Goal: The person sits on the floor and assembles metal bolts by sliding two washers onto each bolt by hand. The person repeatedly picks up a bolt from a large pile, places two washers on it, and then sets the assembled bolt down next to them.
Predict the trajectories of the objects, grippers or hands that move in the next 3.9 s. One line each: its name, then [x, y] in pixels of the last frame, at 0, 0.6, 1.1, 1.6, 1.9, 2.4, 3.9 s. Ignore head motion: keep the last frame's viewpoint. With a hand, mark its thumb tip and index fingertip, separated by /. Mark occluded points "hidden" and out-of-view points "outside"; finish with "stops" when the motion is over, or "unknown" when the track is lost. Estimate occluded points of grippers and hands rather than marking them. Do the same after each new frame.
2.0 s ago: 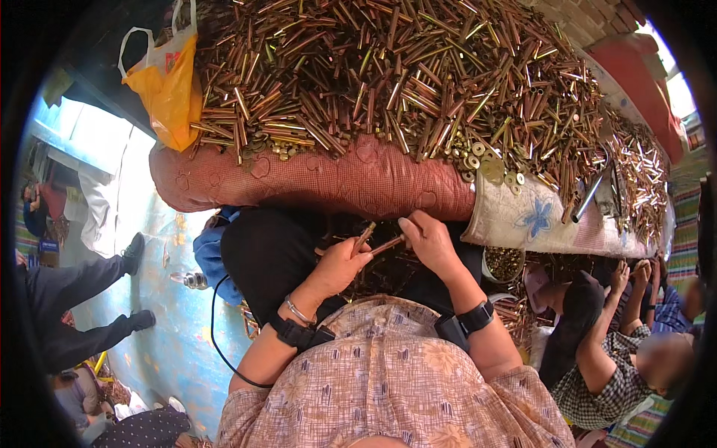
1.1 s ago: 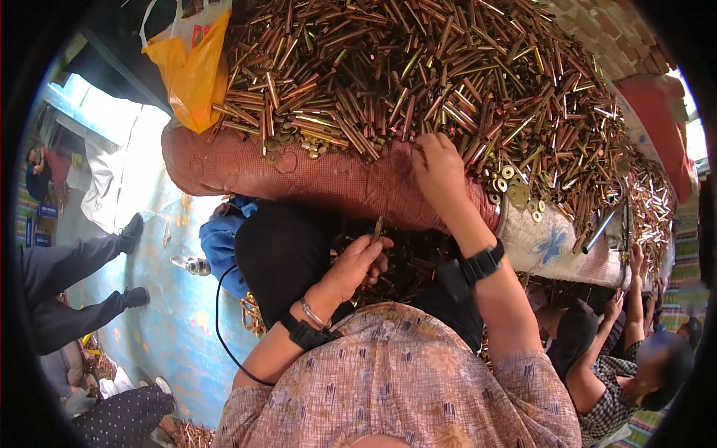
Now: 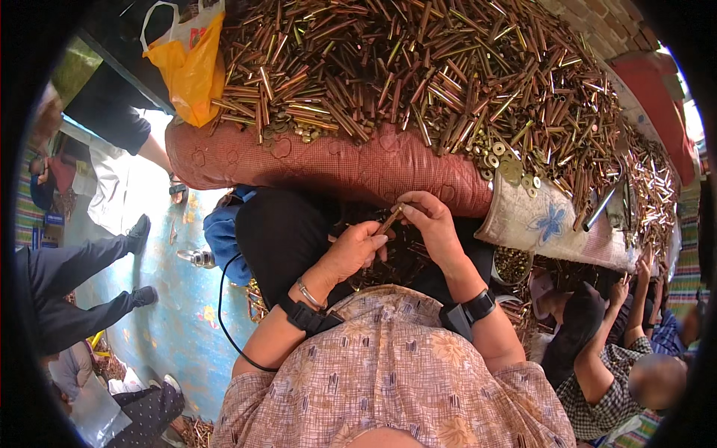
brass-coloured bolt: [389, 222] [389, 224] [386, 225] [385, 224] [388, 218] [395, 214] [402, 212]
copper-coloured metal sleeve: [389, 222] [389, 224] [386, 225] [385, 224] [388, 218] [395, 214] [402, 212]
left hand: [386, 237]/[394, 237] [384, 238]/[385, 241] [383, 239]/[382, 234] [378, 236]/[378, 229] [379, 230]/[377, 223] [381, 227]/[380, 224] [392, 223]/[391, 217]

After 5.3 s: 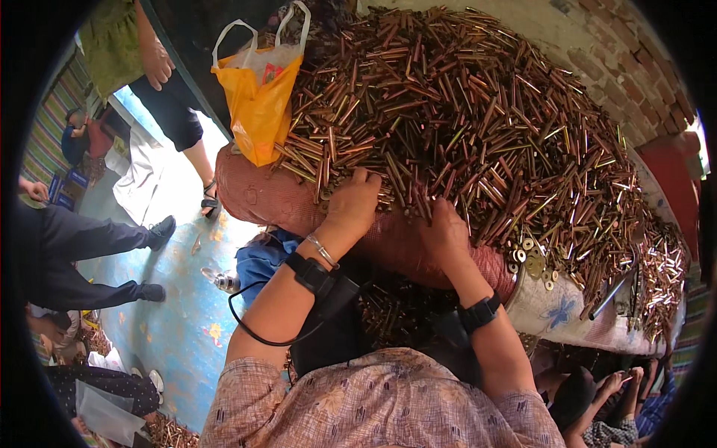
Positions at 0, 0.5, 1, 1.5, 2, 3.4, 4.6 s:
left hand: [372, 203]/[373, 183] [367, 189]/[367, 177] [389, 134]/[382, 118] [386, 130]/[384, 107] [391, 132]/[374, 119] [386, 120]/[385, 123] [429, 204]/[422, 214]
right hand: [422, 221]/[436, 207] [443, 226]/[455, 224] [443, 230]/[454, 226] [442, 230]/[452, 227] [440, 229]/[451, 227] [437, 229]/[449, 230] [442, 229]/[451, 225]

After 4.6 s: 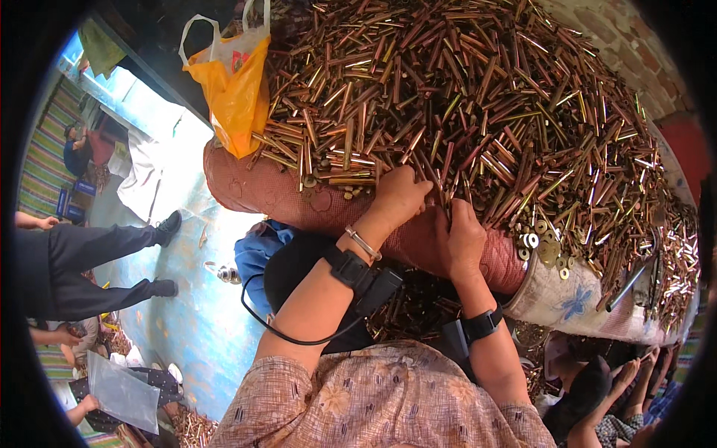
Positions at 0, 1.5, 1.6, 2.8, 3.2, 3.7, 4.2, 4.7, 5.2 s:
brass-coloured bolt: hidden hidden hidden [422, 181] [444, 227] [455, 243] [449, 255] [455, 250] [463, 250]
copper-coloured metal sleeve: [440, 197] [476, 205] [476, 205] [553, 232] [550, 227] [482, 230] [465, 244] [482, 236] [475, 244]
left hand: [427, 183]/[420, 195] [421, 171]/[423, 164] [422, 167]/[422, 160] [431, 197]/[426, 196] [440, 241]/[448, 242] [442, 257]/[448, 260] [446, 255]/[450, 264] [443, 259]/[447, 266] [450, 253]/[452, 260]
right hand: [442, 211]/[453, 206] [461, 206]/[467, 200] [461, 207]/[466, 201] [532, 247]/[538, 235] [538, 244]/[542, 241] [475, 237]/[476, 238] [464, 258]/[467, 250] [505, 226]/[499, 220] [472, 242]/[461, 235]

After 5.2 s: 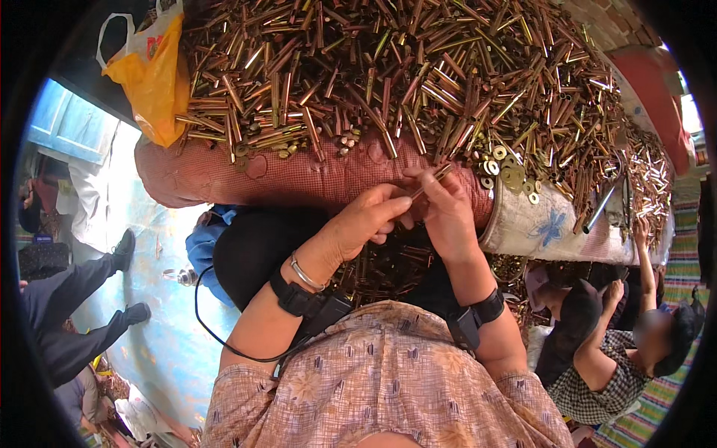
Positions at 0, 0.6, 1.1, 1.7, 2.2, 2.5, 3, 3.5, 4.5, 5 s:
brass-coloured bolt: [421, 188] [330, 136] [372, 164] [401, 220] [400, 227] [397, 223] [397, 220] [394, 225] [390, 231] hidden
copper-coloured metal sleeve: [432, 179] [330, 136] [372, 164] [401, 220] [400, 227] [397, 223] [397, 220] [394, 225] [390, 231] hidden
left hand: [407, 194]/[411, 201] [330, 151]/[341, 156] [363, 174]/[361, 176] [385, 228]/[382, 229] [384, 233]/[379, 238] [383, 230]/[378, 234] [384, 231]/[376, 229] [380, 234]/[373, 234] [376, 236]/[374, 230] [365, 127]/[371, 115]
right hand: [429, 177]/[415, 172] [353, 164]/[345, 146] [409, 168]/[407, 163] [425, 216]/[421, 205] [420, 221]/[417, 212] [419, 208]/[414, 213] [416, 209]/[409, 212] [416, 213]/[410, 214] [444, 167]/[438, 147] [445, 162]/[436, 142]

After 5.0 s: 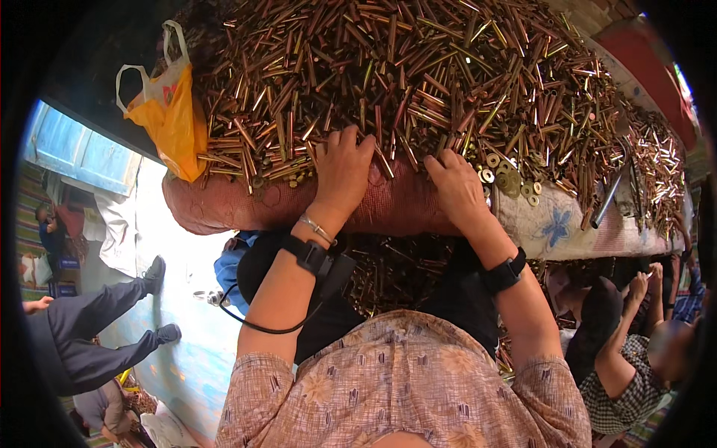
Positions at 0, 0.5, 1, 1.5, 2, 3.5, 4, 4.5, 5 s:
brass-coloured bolt: hidden hidden [380, 147] [422, 202] [423, 210] [429, 219] [433, 218] [422, 214] [422, 215]
copper-coloured metal sleeve: [411, 157] [434, 175] [498, 154] [504, 162] [459, 191] [455, 201] [443, 209] [421, 214] [422, 215]
brass washer: hidden hidden hidden hidden [458, 189] [421, 226] hidden hidden hidden
left hand: [363, 153]/[367, 141] [371, 135]/[372, 128] [381, 158]/[386, 156] [416, 216]/[424, 214] [415, 222]/[423, 221] [417, 233]/[421, 232] [419, 224]/[421, 229] [412, 223]/[411, 230] [412, 224]/[409, 229]
right hand: [441, 176]/[430, 159] [443, 180]/[441, 164] [498, 178]/[504, 163] [491, 189]/[496, 177] [467, 202]/[469, 192] [473, 186]/[465, 181] [446, 200]/[442, 196] [473, 173]/[474, 163] [469, 174]/[471, 165]

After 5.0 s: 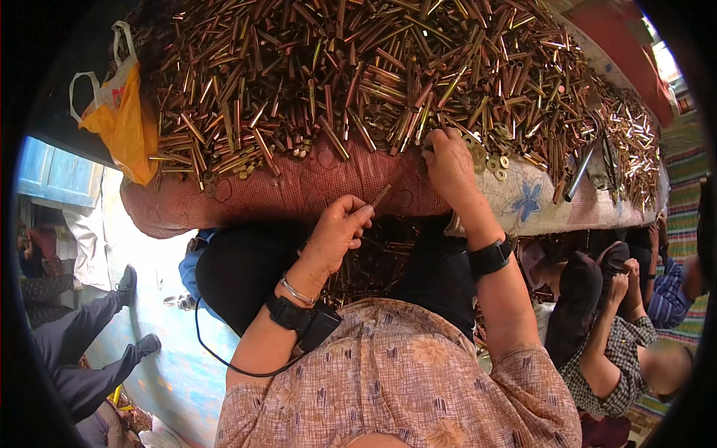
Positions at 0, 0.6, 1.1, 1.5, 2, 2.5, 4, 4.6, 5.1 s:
brass-coloured bolt: [381, 197] [380, 202] [374, 214] [372, 220] [370, 225] [369, 228] hidden hidden hidden
copper-coloured metal sleeve: [381, 197] [380, 202] [374, 214] [372, 220] [370, 225] [369, 228] hidden hidden hidden
copper-coloured metal sleeve: hidden hidden hidden hidden hidden hidden [348, 133] [347, 144] [316, 150]
left hand: [370, 207]/[369, 213] [369, 212]/[366, 217] [362, 223]/[358, 230] [360, 229]/[353, 231] [359, 234]/[352, 235] [360, 236]/[352, 237] [275, 115]/[269, 105] [255, 80]/[250, 83] [244, 146]/[241, 146]
right hand: [430, 151]/[432, 141] [403, 192]/[397, 182] [393, 205]/[390, 199] [388, 203]/[387, 208] [384, 210]/[383, 213] [382, 216]/[383, 214] [349, 154]/[357, 138] [347, 161]/[351, 142] [332, 174]/[327, 157]

